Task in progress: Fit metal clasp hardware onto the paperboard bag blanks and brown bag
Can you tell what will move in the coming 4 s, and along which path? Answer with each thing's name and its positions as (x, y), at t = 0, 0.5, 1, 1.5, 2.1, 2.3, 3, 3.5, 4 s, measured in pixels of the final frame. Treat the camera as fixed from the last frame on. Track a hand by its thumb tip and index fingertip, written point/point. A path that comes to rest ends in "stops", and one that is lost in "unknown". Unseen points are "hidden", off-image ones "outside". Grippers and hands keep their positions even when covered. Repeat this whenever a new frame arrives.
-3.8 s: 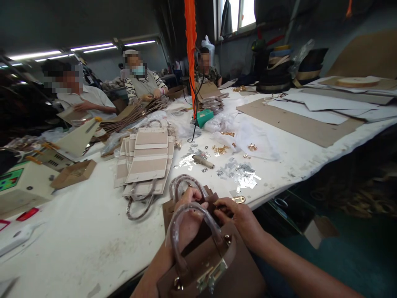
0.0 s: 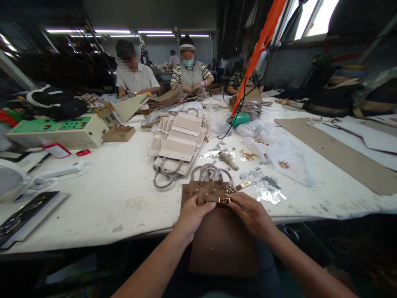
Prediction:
brown bag with handles: (221, 229) (224, 224) (222, 227) (219, 227) (220, 228) (219, 229) (220, 234) (220, 237) (212, 233)
left hand: (216, 204)/(212, 196) (210, 192)/(214, 191) (207, 196)/(218, 196) (206, 195)/(218, 197) (205, 195)/(218, 198) (205, 195)/(217, 198) (205, 198)/(216, 197) (204, 198)/(211, 198) (199, 196)/(208, 192)
right hand: (231, 203)/(224, 196) (235, 199)/(228, 193) (232, 199)/(224, 194) (230, 203)/(220, 197) (228, 203)/(222, 198) (228, 205)/(221, 199) (224, 206)/(221, 202) (226, 207)/(222, 205) (225, 207)/(217, 201)

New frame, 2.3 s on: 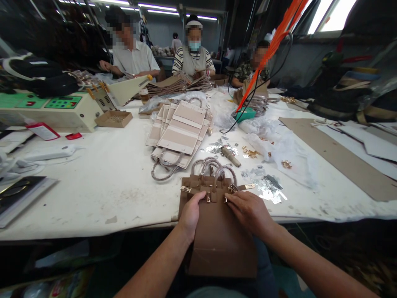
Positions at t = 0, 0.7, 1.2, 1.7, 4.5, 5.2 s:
brown bag with handles: (221, 227) (221, 232) (221, 236) (216, 233) hidden hidden
left hand: (208, 192)/(219, 195) (208, 194)/(218, 194) (207, 195)/(212, 195) (203, 193)/(213, 189) unknown

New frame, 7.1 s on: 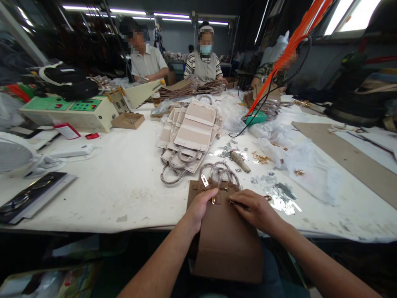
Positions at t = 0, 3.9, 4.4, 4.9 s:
brown bag with handles: (226, 232) (217, 204) stops
left hand: (218, 190)/(225, 192) (200, 193)/(194, 184) unknown
right hand: (237, 203)/(228, 199) (266, 158)/(263, 157) (292, 164)/(289, 161) (295, 176)/(295, 172)

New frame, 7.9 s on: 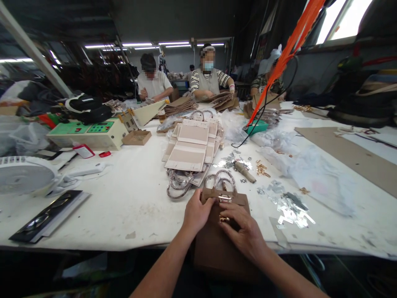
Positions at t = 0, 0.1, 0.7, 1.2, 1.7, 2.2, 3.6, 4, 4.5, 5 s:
brown bag with handles: (222, 234) (223, 234) (227, 240) (224, 240) (225, 243) (224, 241) (225, 241) (225, 244) (227, 245) (226, 231)
gold clasp piece: (224, 219) (223, 224) (226, 207) (237, 205) (232, 204) (226, 204) (224, 205) (222, 208) (222, 205) (221, 203)
left hand: (214, 197)/(210, 192) (211, 193)/(208, 192) (209, 196)/(223, 201) (206, 198)/(216, 201) (210, 203)/(220, 205) (208, 203)/(219, 204) (207, 205)/(216, 207) (208, 206)/(215, 206) (209, 205)/(215, 205) (205, 198)/(209, 198)
right hand: (223, 222)/(220, 217) (223, 225)/(221, 221) (225, 212)/(224, 210) (238, 211)/(237, 212) (233, 208)/(229, 205) (227, 207)/(224, 206) (227, 209)/(224, 210) (225, 213)/(222, 216) (220, 210)/(217, 213) (266, 169)/(263, 172)

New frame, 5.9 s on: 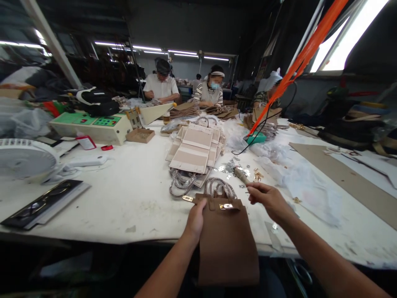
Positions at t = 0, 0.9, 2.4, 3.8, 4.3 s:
small metal backing plate: (247, 186) (212, 210) hidden hidden hidden
left hand: (207, 199)/(213, 200) (203, 199)/(210, 210) (206, 199)/(214, 205) (234, 205)/(230, 206) (232, 204)/(233, 198)
right hand: (248, 189)/(245, 186) (213, 211)/(214, 219) (210, 208)/(207, 207) (255, 204)/(249, 207) (246, 200)/(241, 200)

